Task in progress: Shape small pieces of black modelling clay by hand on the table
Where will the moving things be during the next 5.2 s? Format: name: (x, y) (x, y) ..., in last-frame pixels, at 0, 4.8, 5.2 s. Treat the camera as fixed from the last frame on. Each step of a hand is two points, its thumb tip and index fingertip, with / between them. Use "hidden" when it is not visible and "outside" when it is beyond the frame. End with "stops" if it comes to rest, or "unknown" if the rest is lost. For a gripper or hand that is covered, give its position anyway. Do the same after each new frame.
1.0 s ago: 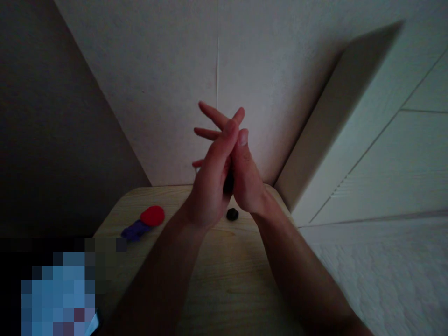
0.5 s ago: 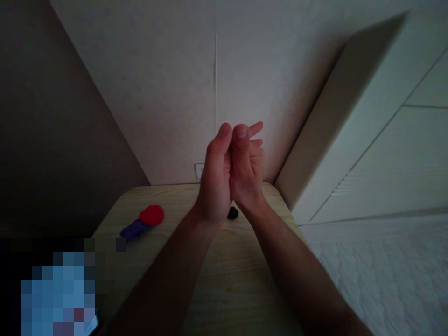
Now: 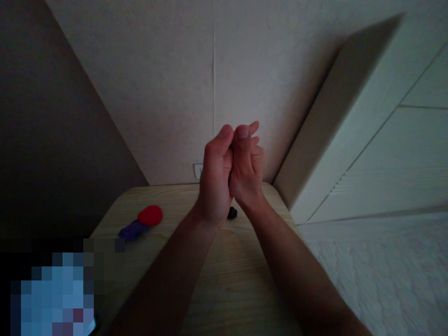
left hand: (225, 122)/(250, 117) (225, 130)/(263, 141) (213, 122)/(241, 133)
right hand: (236, 130)/(206, 141) (250, 126)/(226, 160) (234, 134)/(211, 137)

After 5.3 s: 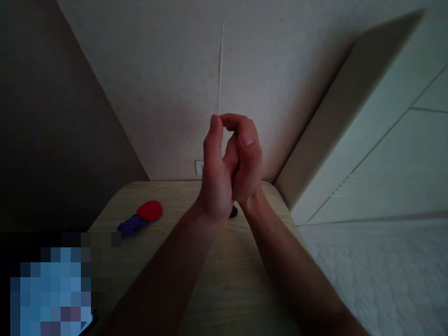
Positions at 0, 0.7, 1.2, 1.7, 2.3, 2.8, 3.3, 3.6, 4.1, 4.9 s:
flattened black clay piece: hidden (220, 170) (210, 165) hidden hidden hidden (238, 174) (224, 167) (237, 141) (240, 144)
left hand: (213, 115)/(246, 124) (193, 135)/(228, 128) (190, 133)/(217, 128) (210, 131)/(244, 131) (228, 125)/(244, 161) (197, 113)/(238, 118) (214, 125)/(246, 127) (193, 125)/(231, 126) (224, 125)/(230, 128) (241, 134)/(240, 131)
right hand: (241, 132)/(218, 125) (219, 153)/(217, 149) (216, 174)/(211, 174) (211, 159)/(195, 122) (235, 154)/(233, 178) (232, 142)/(214, 100) (230, 135)/(235, 94) (250, 130)/(234, 128) (232, 147)/(241, 144) (241, 133)/(241, 134)

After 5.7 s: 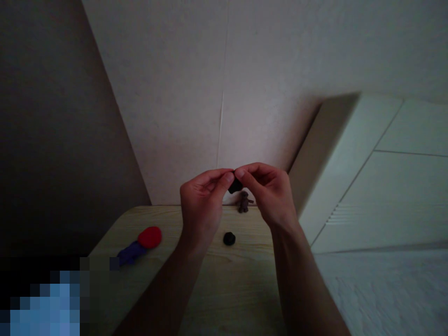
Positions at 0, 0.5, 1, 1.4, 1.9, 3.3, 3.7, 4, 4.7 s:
flattened black clay piece: (235, 183) (236, 183) (238, 180) (241, 183) (240, 177) (233, 175) stops

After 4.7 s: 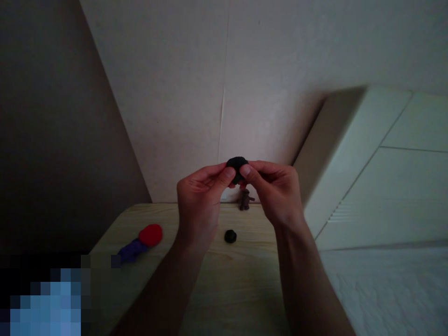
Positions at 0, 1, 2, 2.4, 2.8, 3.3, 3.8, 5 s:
flattened black clay piece: (237, 170) (240, 166) (230, 163) (231, 166) (231, 165) (227, 162) (226, 161) (212, 272)
left hand: (237, 169)/(233, 162) (241, 171)/(237, 165) (229, 163)/(229, 164) (231, 167)/(229, 167) (229, 167)/(229, 169) (228, 164)/(228, 169) (227, 163)/(226, 168) (220, 272)/(221, 265)
right hand: (240, 169)/(237, 170) (239, 169)/(240, 169) (229, 184)/(237, 150) (231, 182)/(237, 158) (233, 180)/(230, 169) (231, 182)/(236, 164) (232, 177)/(232, 169) (220, 274)/(216, 258)

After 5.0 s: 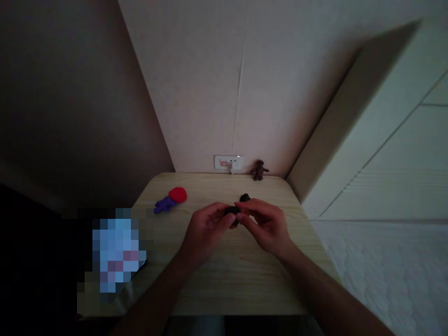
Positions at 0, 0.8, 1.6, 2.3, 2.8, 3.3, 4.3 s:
flattened black clay piece: (232, 215) (259, 186) (248, 196) (246, 198) stops
left hand: (239, 214)/(239, 211) (263, 185)/(262, 189) (249, 197)/(251, 199) (250, 200)/(252, 202) (251, 202)/(252, 204) (249, 200)/(251, 202) (247, 199)/(248, 201)
right hand: (239, 217)/(235, 205) (261, 192)/(263, 179) (251, 204)/(249, 191) (251, 203)/(246, 195) stops

